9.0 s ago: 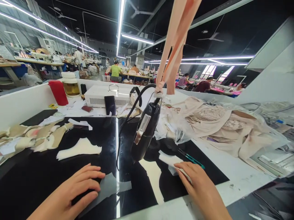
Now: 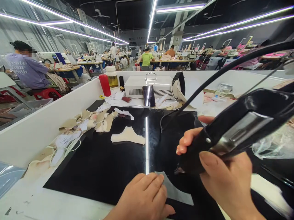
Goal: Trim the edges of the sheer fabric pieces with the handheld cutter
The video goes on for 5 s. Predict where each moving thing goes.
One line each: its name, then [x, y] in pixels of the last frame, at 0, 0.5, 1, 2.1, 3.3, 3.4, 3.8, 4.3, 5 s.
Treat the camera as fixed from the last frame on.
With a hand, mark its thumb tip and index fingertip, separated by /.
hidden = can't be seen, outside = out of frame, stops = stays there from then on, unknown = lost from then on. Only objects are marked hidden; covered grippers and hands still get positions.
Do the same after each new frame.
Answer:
sheer translucent fabric piece: [169, 188] [169, 187] [168, 187] [169, 188] [169, 186] [169, 186] [168, 185] [158, 183] [152, 189]
black handheld electric cutter: [234, 131] [220, 136] [217, 136] [228, 135] outside outside outside [241, 167] [202, 153]
left hand: [178, 208]/[163, 189] [177, 205]/[164, 189] [175, 204]/[163, 188] [175, 207]/[166, 188] [174, 210]/[170, 189] [175, 209]/[170, 189] [174, 209]/[170, 190] [140, 200]/[145, 177] [141, 190]/[146, 186]
right hand: [198, 147]/[201, 119] [185, 148]/[189, 129] [181, 148]/[186, 129] [181, 151]/[189, 138] [250, 179]/[245, 153] [258, 187]/[251, 159] [254, 184]/[249, 154] [204, 182]/[205, 151] [164, 170]/[173, 146]

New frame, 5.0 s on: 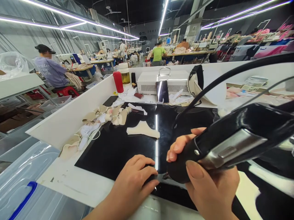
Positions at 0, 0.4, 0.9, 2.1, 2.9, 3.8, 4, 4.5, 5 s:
sheer translucent fabric piece: [165, 178] [165, 180] [169, 183] [175, 181] [178, 182] [171, 185] [168, 186] [172, 170] [171, 175]
black handheld electric cutter: [227, 142] [223, 144] [219, 142] [248, 140] [241, 138] [237, 154] [232, 157] [273, 140] [268, 140]
left hand: [155, 179]/[160, 176] [154, 180]/[158, 173] [157, 189]/[159, 184] [155, 180]/[159, 181] [169, 198]/[177, 170] [168, 206]/[184, 168] [167, 205]/[183, 167] [159, 173]/[157, 172] [178, 200]/[179, 168]
right hand: [185, 155]/[194, 136] [182, 157]/[189, 136] [177, 156]/[189, 134] [208, 144]/[217, 129] [197, 146]/[207, 130] [200, 167]/[204, 143] [187, 163]/[193, 144] [228, 146]/[237, 129] [212, 149]/[223, 134]

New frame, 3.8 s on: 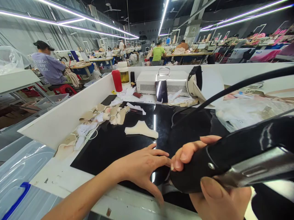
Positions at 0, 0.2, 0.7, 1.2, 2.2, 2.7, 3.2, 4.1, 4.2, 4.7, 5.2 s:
sheer translucent fabric piece: [169, 186] [166, 188] [170, 171] [169, 176] [169, 177] [169, 177] [176, 173] [176, 176] [176, 176] [177, 169] [176, 169]
black handheld electric cutter: [241, 158] [235, 160] [274, 143] [263, 143] [269, 166] [268, 174] [287, 151] [265, 159] [265, 159] [264, 139] [260, 149]
left hand: [166, 208]/[182, 169] [165, 207]/[182, 168] [157, 174]/[155, 172] [176, 201]/[178, 169] [176, 202]/[180, 171] [178, 209]/[181, 170] [170, 175]/[172, 176] [173, 190]/[179, 177] [174, 189]/[180, 176] [169, 189]/[178, 181] [170, 195]/[180, 183]
right hand: [202, 171]/[205, 145] [188, 166]/[194, 146] [230, 148]/[238, 131] [214, 151]/[224, 135] [229, 174]/[228, 147] [223, 176]/[227, 154] [243, 151]/[259, 135] [225, 168]/[229, 143] [224, 167]/[228, 142] [217, 146]/[228, 131] [212, 157]/[222, 139]

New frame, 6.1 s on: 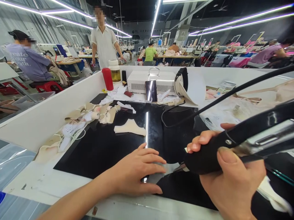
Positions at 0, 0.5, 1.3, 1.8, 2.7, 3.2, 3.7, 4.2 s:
sheer translucent fabric piece: [161, 173] [161, 173] [163, 172] [157, 168] [133, 137] [130, 126] stops
left hand: [163, 197]/[167, 177] [162, 198]/[170, 177] [161, 197]/[170, 177] [152, 166]/[157, 159] [136, 138]/[133, 131] [126, 122]/[130, 118] [127, 121]/[128, 117] [170, 168]/[174, 168]
right hand: [213, 142]/[223, 127] [205, 146]/[214, 131] [212, 141]/[225, 128] [202, 136]/[217, 120] [143, 134]/[140, 140] [134, 125]/[136, 127] [133, 145]/[131, 145] [212, 182]/[208, 181]

